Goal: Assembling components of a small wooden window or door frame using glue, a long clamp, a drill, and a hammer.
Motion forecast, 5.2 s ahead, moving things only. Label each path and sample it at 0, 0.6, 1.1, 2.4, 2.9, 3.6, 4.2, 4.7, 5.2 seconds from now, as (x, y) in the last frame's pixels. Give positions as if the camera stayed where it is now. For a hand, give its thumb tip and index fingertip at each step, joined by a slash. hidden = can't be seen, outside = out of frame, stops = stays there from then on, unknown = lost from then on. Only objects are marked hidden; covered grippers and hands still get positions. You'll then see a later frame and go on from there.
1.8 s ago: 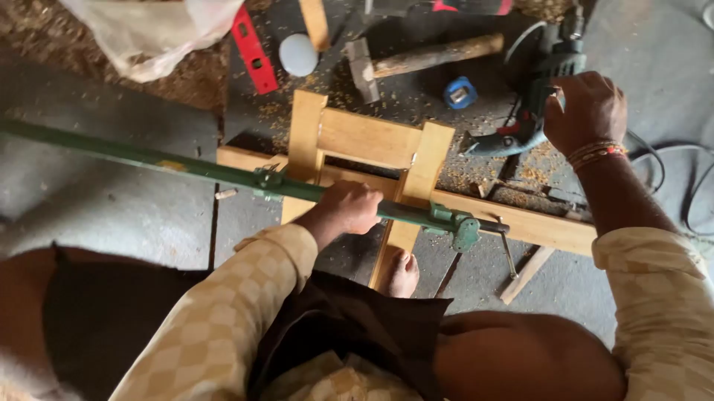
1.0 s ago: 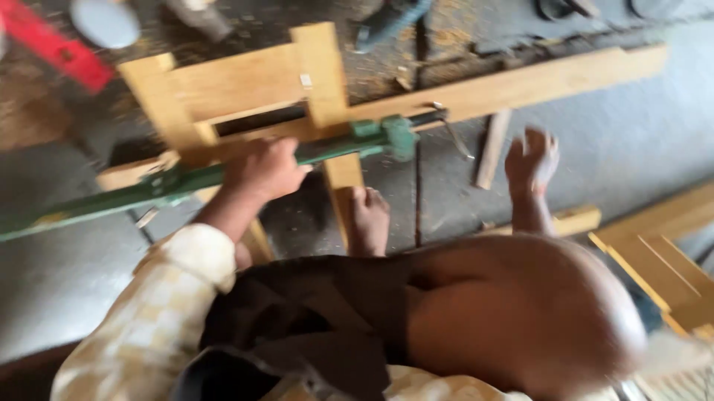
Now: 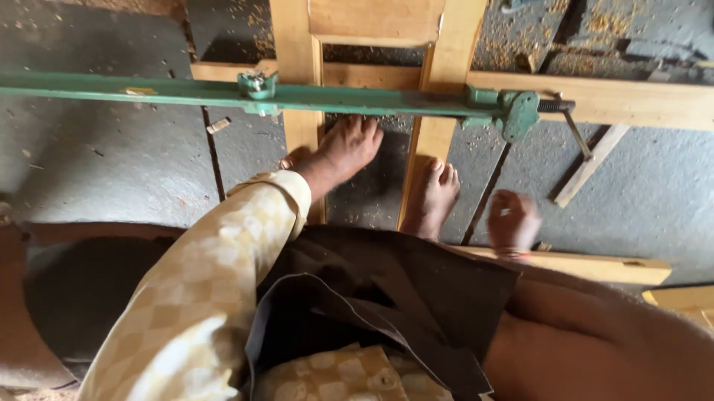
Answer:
dark metal try square: hidden (377, 162) hidden (354, 71) (353, 78) (352, 80) (357, 75) (356, 72) (358, 69)
left hand: (359, 141)/(367, 123) (336, 190)/(339, 179) (360, 168)/(344, 180) (324, 191)/(321, 186) (348, 186)/(343, 182) (349, 185)/(342, 185) (348, 180)/(343, 178) (347, 175)/(343, 174) (336, 169)/(337, 167)
right hand: (500, 195)/(500, 194) (403, 199)/(417, 181) (340, 174)/(349, 183) (346, 108)/(351, 122) (330, 106)/(339, 101) (331, 107)/(337, 107) (333, 108)/(339, 106) (331, 105)/(339, 101) (346, 122)/(338, 106)

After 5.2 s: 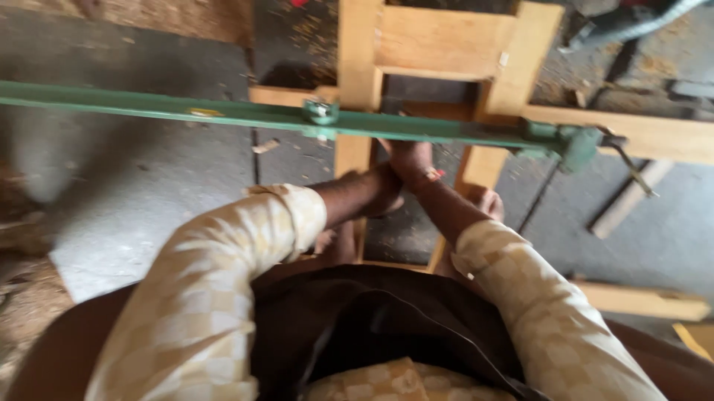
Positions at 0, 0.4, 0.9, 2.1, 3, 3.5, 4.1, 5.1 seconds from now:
dark metal try square: (404, 94) (403, 98) (382, 183) (404, 182) stops
left hand: (379, 189)/(377, 187) (389, 198)/(387, 195) (393, 200)/(388, 196) (419, 153)/(412, 129) stops
right hand: (384, 143)/(377, 127) (371, 134)/(382, 129) (374, 161)/(384, 149) (660, 69)/(661, 82) (687, 43)/(708, 57) (713, 34)/outside (523, 105)/(519, 62) outside

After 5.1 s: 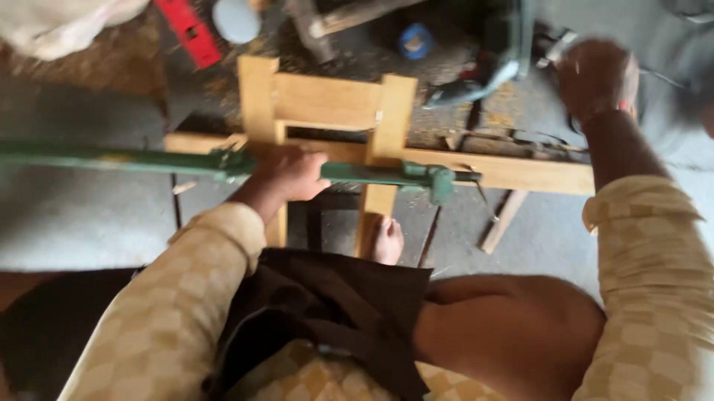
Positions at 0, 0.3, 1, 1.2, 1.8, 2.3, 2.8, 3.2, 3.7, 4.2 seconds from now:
corded electric drill: (502, 50) (502, 50) (502, 50) (502, 50) (502, 50) (502, 50) (503, 31) (558, 31) (445, 105) (414, 153)
large square-headed hammer with wooden handle: (346, 18) (346, 18) (403, 39) (378, 34) (326, 19) outside outside hidden hidden hidden
left hand: (324, 184)/(317, 165) (322, 186)/(315, 169) (317, 184)/(310, 167) (319, 184)/(312, 168) (320, 187)/(312, 170) (320, 183)/(313, 165) (324, 183)/(313, 162) (317, 177)/(312, 165) (344, 180)/(330, 129) (464, 210)/(440, 150)

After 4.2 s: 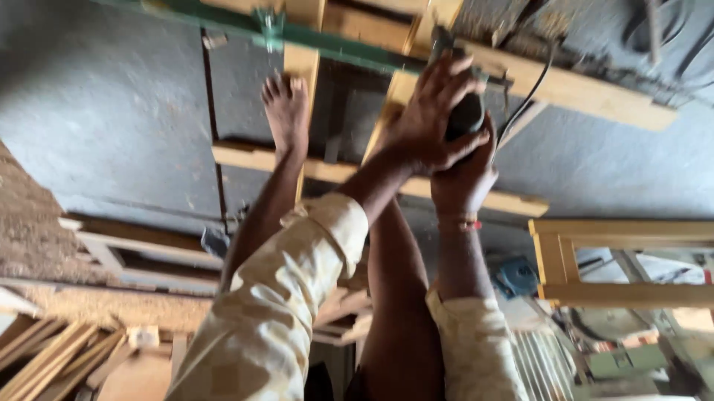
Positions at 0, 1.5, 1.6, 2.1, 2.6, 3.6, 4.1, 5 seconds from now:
corded electric drill: (460, 95) (466, 65) (467, 65) (477, 39) (487, 74) (481, 59) (504, 40) (502, 48)
left hand: (483, 142)/(482, 86) (492, 115)/(492, 61) (493, 111)/(494, 61) (500, 75)/(501, 64) (308, 90)/(295, 85) (490, 100)/(485, 91) (500, 79)/(480, 81) (488, 58)/(476, 52)
right hand: (440, 139)/(488, 112) (440, 123)/(495, 91) (440, 121)/(495, 88) (451, 112)/(495, 79) (474, 113)/(517, 79) (432, 115)/(481, 89) (434, 115)/(503, 80) (446, 105)/(482, 72)

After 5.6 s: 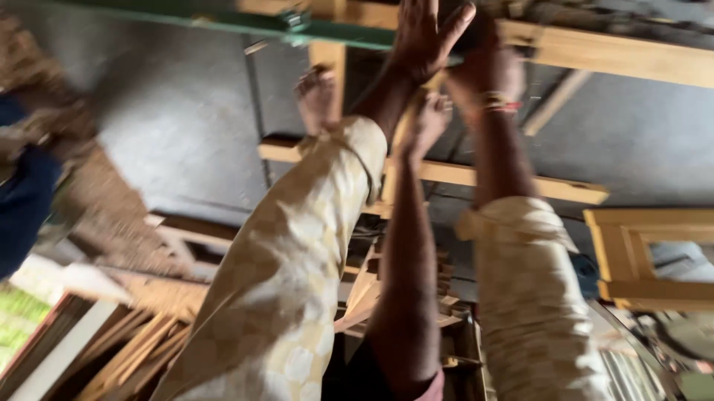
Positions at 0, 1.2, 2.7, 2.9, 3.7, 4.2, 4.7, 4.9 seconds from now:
corded electric drill: (469, 25) (475, 36) (489, 1) (499, 8) (307, 8) outside outside outside
right hand: (455, 69)/(479, 15) (466, 90)/(510, 52) (470, 39)/(509, 11) (467, 45)/(501, 12) (342, 86)/(348, 40) (323, 69)/(335, 21) (333, 58)/outside (327, 54)/outside

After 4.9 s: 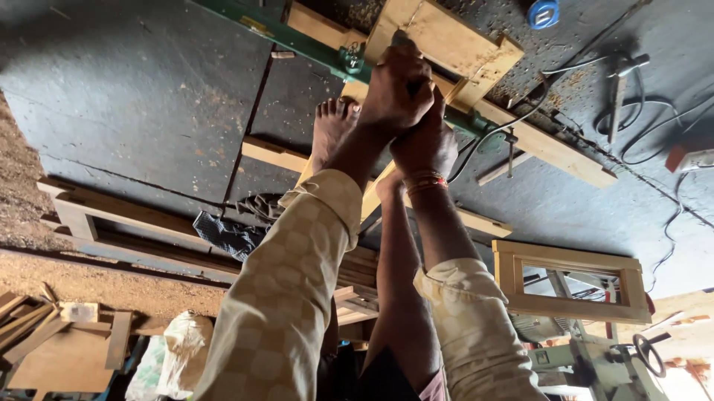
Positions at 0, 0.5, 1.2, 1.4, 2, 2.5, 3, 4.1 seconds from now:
corded electric drill: (411, 69) (416, 70) (406, 63) (410, 44) (408, 53) (415, 72) (501, 121) (611, 41)
left hand: (428, 86)/(426, 86) (434, 87)/(424, 86) (433, 100)/(432, 91) (434, 66)/(427, 68) (422, 41)/(413, 45) (429, 48)/(418, 58) (483, 199)/(495, 183) (415, 107)/(413, 103)
right hand: (405, 131)/(437, 84) (409, 126)/(431, 95) (401, 129)/(427, 105) (400, 107)/(435, 74) (398, 91)/(429, 37) (413, 100)/(433, 55) (488, 119)/(529, 97) (576, 54)/(622, 49)

